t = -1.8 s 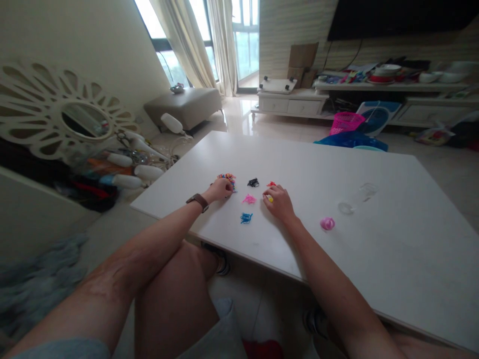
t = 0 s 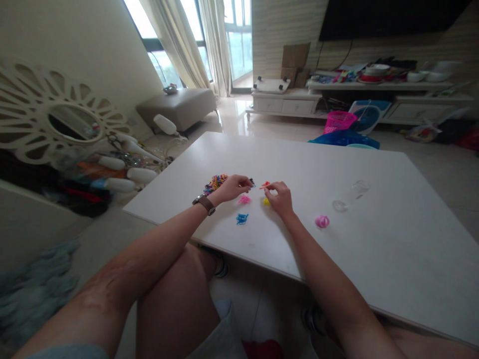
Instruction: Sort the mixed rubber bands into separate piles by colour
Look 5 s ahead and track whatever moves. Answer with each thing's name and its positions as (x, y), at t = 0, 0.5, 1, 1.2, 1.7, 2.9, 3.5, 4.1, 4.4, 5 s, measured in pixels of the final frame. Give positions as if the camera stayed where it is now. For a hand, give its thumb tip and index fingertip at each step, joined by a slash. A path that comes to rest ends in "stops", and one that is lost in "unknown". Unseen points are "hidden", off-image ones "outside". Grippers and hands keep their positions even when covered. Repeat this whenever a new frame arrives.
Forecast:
red rubber band: (263, 187) (274, 186) hidden hidden hidden hidden hidden hidden hidden hidden
blue rubber band: hidden hidden (253, 189) (253, 191) (255, 190) (245, 215) hidden hidden hidden hidden
left hand: (250, 189)/(251, 189) (250, 192)/(252, 193) (250, 192)/(252, 193) (250, 192)/(252, 193) (244, 196)/(246, 194) (229, 185)/(230, 185) (223, 194)/(223, 192) stops
right hand: (267, 189)/(265, 191) (277, 185)/(277, 183) (257, 194)/(254, 189) (256, 194)/(251, 193) (259, 192)/(256, 194) (246, 216)/(244, 217) (249, 210)/(247, 208) stops

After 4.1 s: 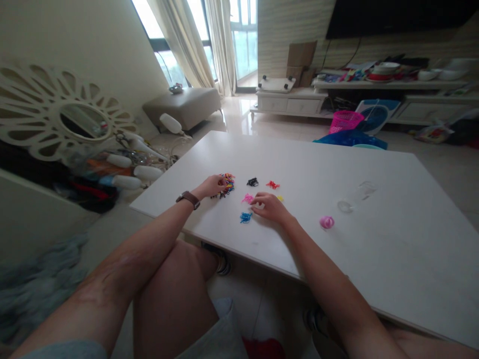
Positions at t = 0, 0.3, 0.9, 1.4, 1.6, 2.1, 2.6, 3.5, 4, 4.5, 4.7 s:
yellow rubber band: hidden hidden hidden hidden (238, 191) (253, 197) (279, 192) (269, 198) hidden hidden hidden
black rubber band: hidden hidden hidden hidden hidden hidden (249, 192) (248, 190) (253, 190) (248, 181) (251, 181)
left hand: (228, 189)/(225, 190) (228, 190)/(226, 189) (227, 190)/(227, 188) (233, 189)/(232, 188) (240, 190)/(240, 187) (256, 202)/(256, 195) (252, 197)/(250, 193) (248, 192)/(248, 188) (255, 194)/(254, 190) (247, 182)/(247, 181) (250, 184)/(250, 182)
right hand: (253, 209)/(251, 208) (254, 209)/(251, 209) (254, 209)/(251, 209) (254, 207)/(252, 209) (252, 206)/(250, 206) (255, 199)/(252, 201) (282, 191)/(277, 192) (269, 196)/(268, 196) (256, 201)/(252, 197) stops

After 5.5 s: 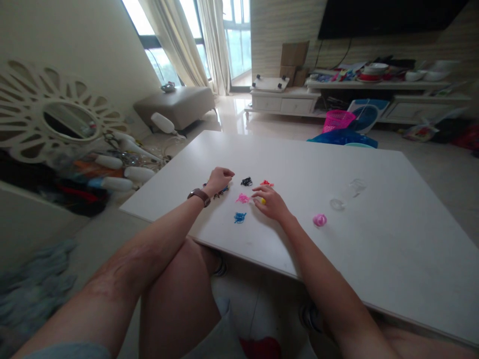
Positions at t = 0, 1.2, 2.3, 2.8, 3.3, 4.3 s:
left hand: (229, 178)/(234, 175) (221, 191)/(221, 189) (217, 190)/(218, 189) (217, 189)/(218, 190) (216, 190)/(216, 193) (222, 192)/(223, 191)

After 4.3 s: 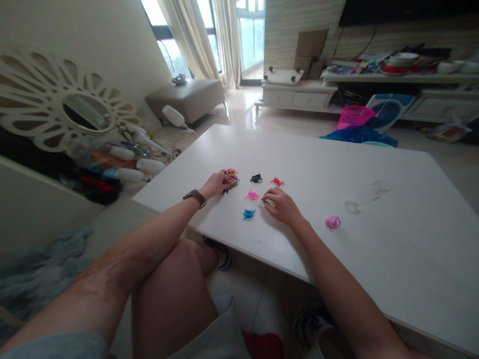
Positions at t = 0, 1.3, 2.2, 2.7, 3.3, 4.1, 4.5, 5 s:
left hand: (229, 187)/(231, 187) (239, 183)/(236, 185) (256, 190)/(253, 191) (255, 193)/(252, 196) (253, 196)/(252, 197) (247, 191)/(247, 193) (248, 194)/(248, 196) (253, 194)/(254, 196)
right hand: (265, 202)/(261, 204) (264, 202)/(261, 204) (260, 204)/(254, 201) (260, 203)/(255, 199) (261, 201)/(255, 195) (264, 201)/(259, 199) (264, 201)/(259, 200) (259, 205)/(252, 196)

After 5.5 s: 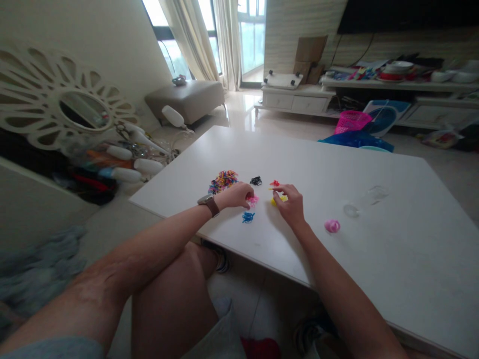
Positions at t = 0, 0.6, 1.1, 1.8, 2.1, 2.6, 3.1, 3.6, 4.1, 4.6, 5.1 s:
yellow rubber band: (272, 189) (285, 188) (288, 197) hidden hidden hidden hidden hidden hidden hidden hidden
red rubber band: hidden hidden hidden (258, 197) (264, 199) (286, 185) (286, 185) hidden hidden hidden hidden
left hand: (249, 208)/(251, 201) (250, 206)/(251, 200) (248, 192)/(251, 195) (256, 199)/(261, 191) (260, 201)/(266, 194) (245, 189)/(249, 185) (220, 187)/(221, 187) (224, 191)/(228, 191) (226, 186)/(225, 186) (231, 189)/(234, 189) (229, 191)/(231, 193)
right hand: (275, 192)/(271, 192) (286, 187)/(285, 189) (290, 195)/(288, 197) (274, 195)/(272, 194) (265, 201)/(263, 203) (290, 187)/(287, 188) (289, 183)/(288, 182) (293, 182)/(291, 185) (292, 183)/(291, 187) stops

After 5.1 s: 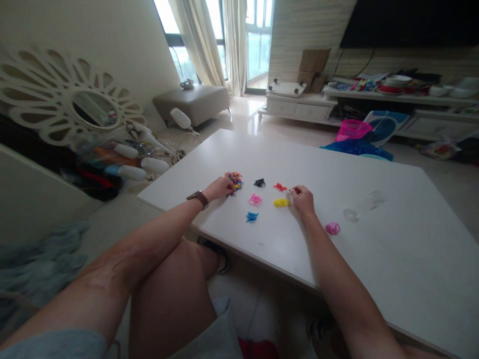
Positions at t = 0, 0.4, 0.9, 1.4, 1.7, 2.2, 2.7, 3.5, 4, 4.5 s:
red rubber band: hidden hidden (247, 190) (255, 192) (257, 192) (258, 191) (253, 187) (260, 191) (267, 194) (269, 191)
left hand: (232, 192)/(234, 194) (232, 191)/(231, 193) (245, 191)/(246, 193) (255, 193)/(256, 195) (256, 194)/(257, 195) (256, 194)/(258, 195) (253, 190)/(254, 190) (260, 192)/(260, 193) (263, 195)/(264, 196) (260, 190)/(262, 192)
right hand: (291, 189)/(290, 193) (291, 189)/(291, 193) (286, 189)/(286, 192) (261, 204)/(256, 196) (261, 205)/(255, 194) (262, 203)/(257, 193) (286, 191)/(285, 184) (278, 192)/(276, 191) (271, 196)/(268, 198) (278, 192)/(276, 195)

